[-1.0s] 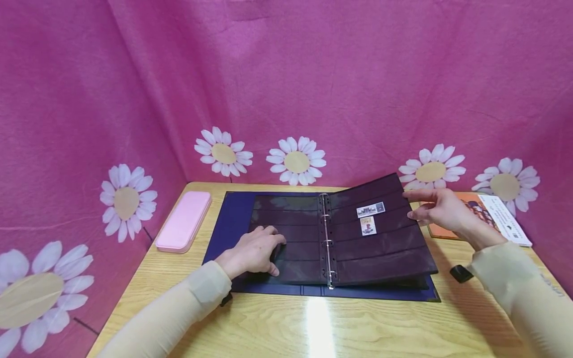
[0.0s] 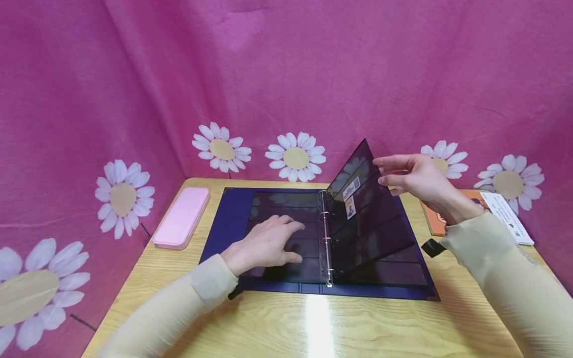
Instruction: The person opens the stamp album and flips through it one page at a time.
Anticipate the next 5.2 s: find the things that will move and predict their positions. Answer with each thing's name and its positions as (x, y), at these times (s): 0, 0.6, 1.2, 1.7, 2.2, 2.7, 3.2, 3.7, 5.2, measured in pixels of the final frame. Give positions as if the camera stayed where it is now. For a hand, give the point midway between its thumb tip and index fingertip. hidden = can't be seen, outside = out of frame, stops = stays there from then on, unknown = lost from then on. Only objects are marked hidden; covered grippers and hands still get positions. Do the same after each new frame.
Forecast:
black album page with white and orange stamps: (365, 216) (357, 193) (358, 198) (338, 209) (316, 214) (308, 209) (301, 214) (282, 232) (289, 237)
left hand: (307, 240) (392, 229) (371, 228) (340, 205) (312, 209) (301, 206) (284, 208) (252, 238) (288, 244)
right hand: (376, 171) (365, 169) (374, 166) (383, 217) (384, 231) (385, 232) (384, 232) (385, 232) (385, 202)

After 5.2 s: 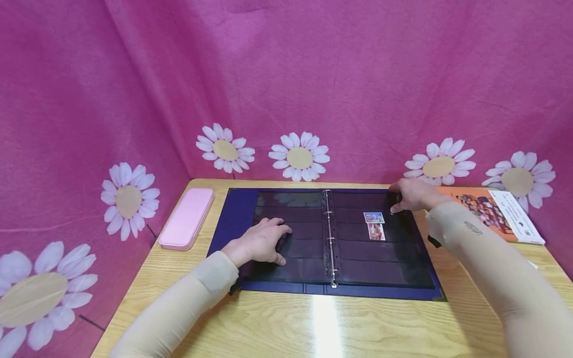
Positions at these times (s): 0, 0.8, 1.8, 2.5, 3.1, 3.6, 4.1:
black album page with blue and reddish-brown stamps: (376, 237) (376, 237) (377, 237) (380, 236) (378, 219) (365, 211) (354, 207)
left hand: (292, 244) (292, 244) (292, 243) (292, 243) (293, 243) (292, 243) (332, 232)
right hand: (390, 201) (390, 195) (399, 197) (414, 224) (412, 199) (385, 186) (369, 188)

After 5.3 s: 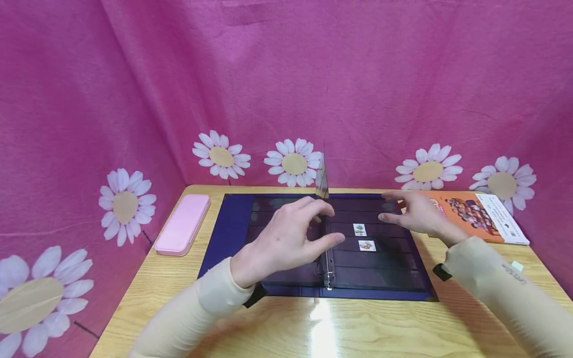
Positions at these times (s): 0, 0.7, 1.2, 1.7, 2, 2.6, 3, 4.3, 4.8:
black album page with blue and reddish-brown stamps: (323, 204) (292, 221) (285, 235) (284, 238) (277, 238) stops
left hand: (338, 224) (269, 220) (249, 251) (253, 251) (275, 238) (278, 243) stops
right hand: (379, 205) (386, 225) (386, 226) (386, 225) (382, 211) (378, 205) (377, 201) (392, 209) (401, 224)

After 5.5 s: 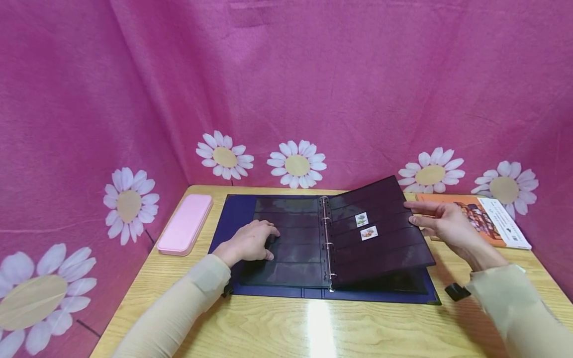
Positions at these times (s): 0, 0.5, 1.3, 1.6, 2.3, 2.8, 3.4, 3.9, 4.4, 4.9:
black album page with two white floral stamps: (376, 232) (367, 217) (352, 207) (346, 200) (343, 200) (332, 212) (305, 222) (287, 237) (284, 242) (287, 242)
left hand: (280, 243) (281, 243) (341, 227) (371, 226) (363, 228) (346, 215) (293, 212) (253, 243) (251, 261) (262, 242)
right hand: (401, 209) (386, 188) (365, 185) (356, 182) (361, 180) (374, 224) (381, 240) (381, 241) (381, 240) (381, 223)

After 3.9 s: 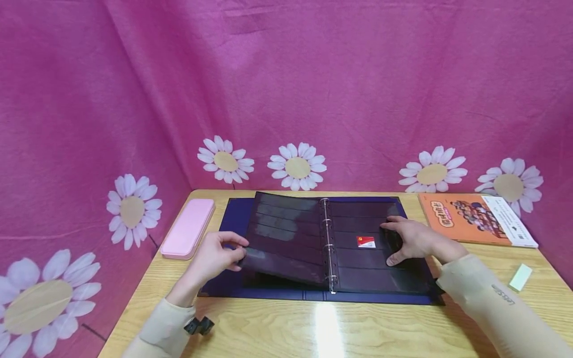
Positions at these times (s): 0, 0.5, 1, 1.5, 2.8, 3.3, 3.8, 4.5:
black album page with two white floral stamps: (287, 239) (281, 241) (275, 239) stops
black album page with a red stamp: (378, 246) (378, 246) (378, 246) (378, 246) (378, 246) (377, 244) (377, 244) (377, 231)
left hand: (254, 246) (252, 263) (263, 245) (280, 243) stops
right hand: (383, 241) (383, 241) (383, 224) (380, 208) (380, 205) (393, 213) (404, 228) (400, 207)

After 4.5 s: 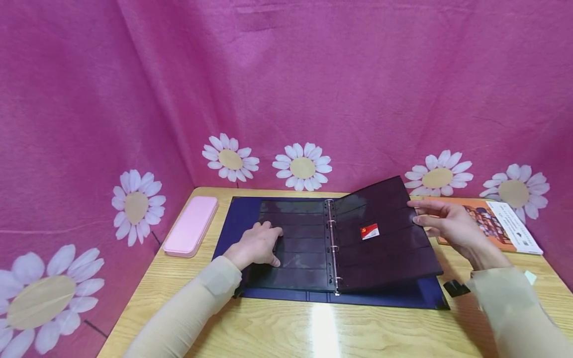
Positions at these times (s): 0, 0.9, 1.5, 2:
black album page with a red stamp: (383, 234) (366, 213) (351, 198) (329, 199)
left hand: (284, 246) (298, 243) (374, 234) (346, 226)
right hand: (407, 210) (374, 178) (353, 183) (363, 183)

